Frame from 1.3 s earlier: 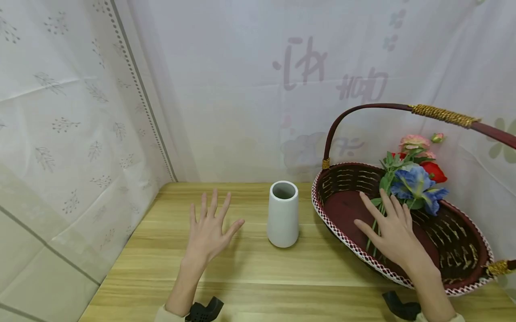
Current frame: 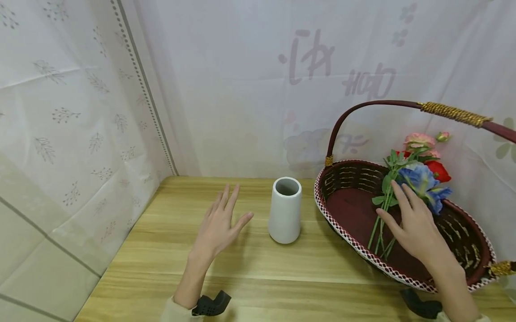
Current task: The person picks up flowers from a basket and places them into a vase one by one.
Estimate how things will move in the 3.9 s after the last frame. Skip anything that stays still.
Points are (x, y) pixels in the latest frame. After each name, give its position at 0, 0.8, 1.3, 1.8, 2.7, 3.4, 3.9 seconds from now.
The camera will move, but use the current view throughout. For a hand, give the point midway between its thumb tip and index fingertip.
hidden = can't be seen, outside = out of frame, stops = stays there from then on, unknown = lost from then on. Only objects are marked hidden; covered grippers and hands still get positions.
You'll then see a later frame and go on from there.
left hand: (238, 201) (247, 198) (252, 197) unknown
right hand: (382, 195) (405, 190) (416, 186) (423, 184) (420, 199) (412, 205) (411, 206)

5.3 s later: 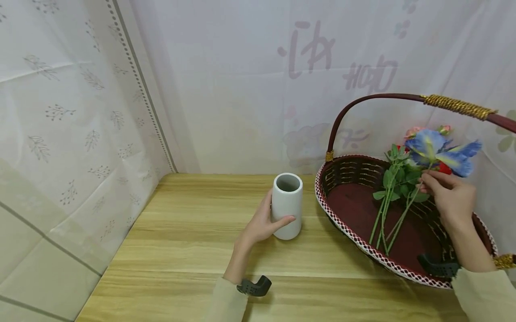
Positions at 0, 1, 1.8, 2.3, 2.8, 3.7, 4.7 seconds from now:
blue artificial flower: (434, 157) (418, 144) (382, 146) (355, 141) (334, 127) (311, 110) (283, 74)
right hand: (421, 173) (406, 160) (373, 166) (349, 165) (331, 153) (310, 135) (282, 105)

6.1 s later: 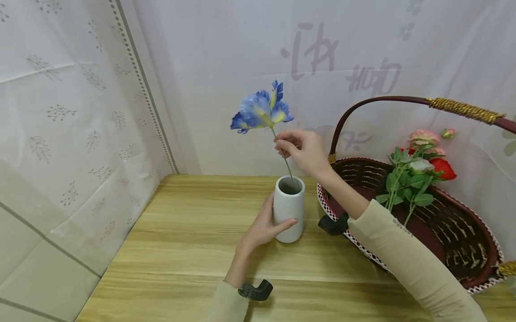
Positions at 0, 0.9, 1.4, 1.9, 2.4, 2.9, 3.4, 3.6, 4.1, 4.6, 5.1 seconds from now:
blue artificial flower: (267, 116) (268, 136) (267, 144) (269, 152) (272, 160) (275, 164) stops
right hand: (270, 141) (270, 158) (270, 166) (273, 174) (275, 181) (276, 184) (277, 185) (277, 185) (285, 183) (294, 184) (304, 185)

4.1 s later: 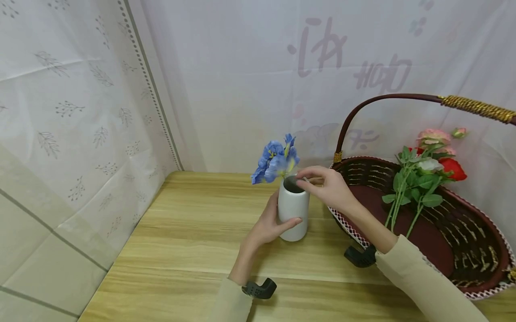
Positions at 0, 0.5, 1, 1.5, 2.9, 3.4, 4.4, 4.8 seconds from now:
right hand: (291, 181) (299, 183) (310, 184) (330, 176) (391, 161) (408, 157) (411, 170) (406, 173)

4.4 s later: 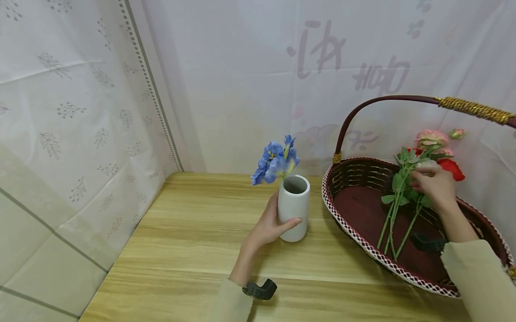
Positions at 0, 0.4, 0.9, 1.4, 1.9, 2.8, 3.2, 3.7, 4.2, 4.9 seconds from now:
pink artificial flower with bud and leaves: (426, 149) (426, 149) (424, 153) (425, 154) (426, 153) (431, 142) (433, 134) (443, 123) (438, 121) (403, 134)
right hand: (409, 171) (405, 173) (400, 175) (403, 174) (405, 172) (402, 162) (407, 151) (414, 141) (406, 140) (375, 157)

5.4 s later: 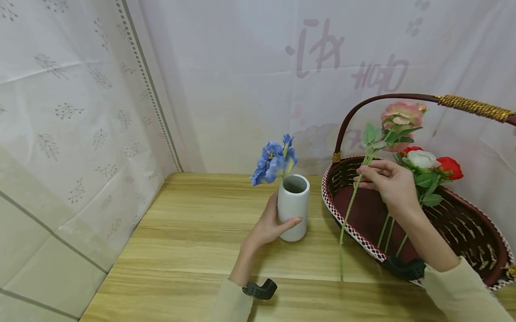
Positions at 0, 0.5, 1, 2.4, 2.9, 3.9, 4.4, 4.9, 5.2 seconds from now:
pink artificial flower with bud and leaves: (384, 140) (371, 142) (360, 148) (366, 98) (391, 62) (391, 38) (366, 58) (352, 67) (351, 67)
right hand: (358, 168) (343, 176) (324, 186) (329, 150) (350, 112) (345, 77) (326, 98) (316, 108) (315, 108)

